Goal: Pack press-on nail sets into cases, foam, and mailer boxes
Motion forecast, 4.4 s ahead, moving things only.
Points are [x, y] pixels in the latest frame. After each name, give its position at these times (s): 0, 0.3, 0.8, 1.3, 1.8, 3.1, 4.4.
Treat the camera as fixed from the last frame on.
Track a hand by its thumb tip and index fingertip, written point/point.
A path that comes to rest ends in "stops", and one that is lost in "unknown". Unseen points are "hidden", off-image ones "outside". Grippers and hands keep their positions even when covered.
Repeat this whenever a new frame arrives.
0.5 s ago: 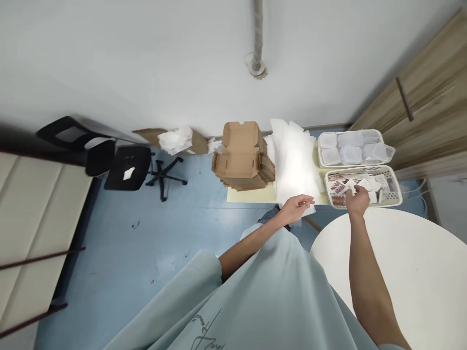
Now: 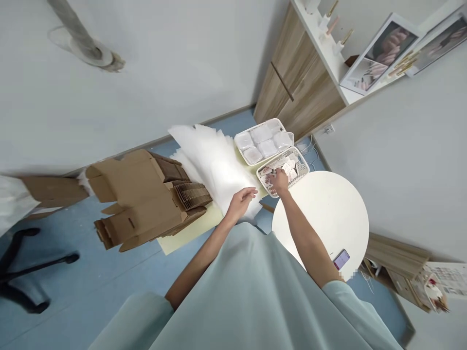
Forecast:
white card of press-on nails: hidden hidden hidden [292, 193] [333, 261] [340, 275] [341, 262]
left hand: [256, 194]/[257, 190] [258, 195]/[260, 191] [254, 198]/[255, 194] [285, 212]/[281, 207] [335, 261]/[323, 253] [351, 277]/[336, 260] [347, 266]/[338, 245]
right hand: [271, 175]/[275, 171] [271, 176]/[267, 171] [268, 179]/[263, 177] [299, 196]/[294, 198] [339, 269]/[329, 272] [350, 286]/[334, 271] [341, 274]/[333, 273]

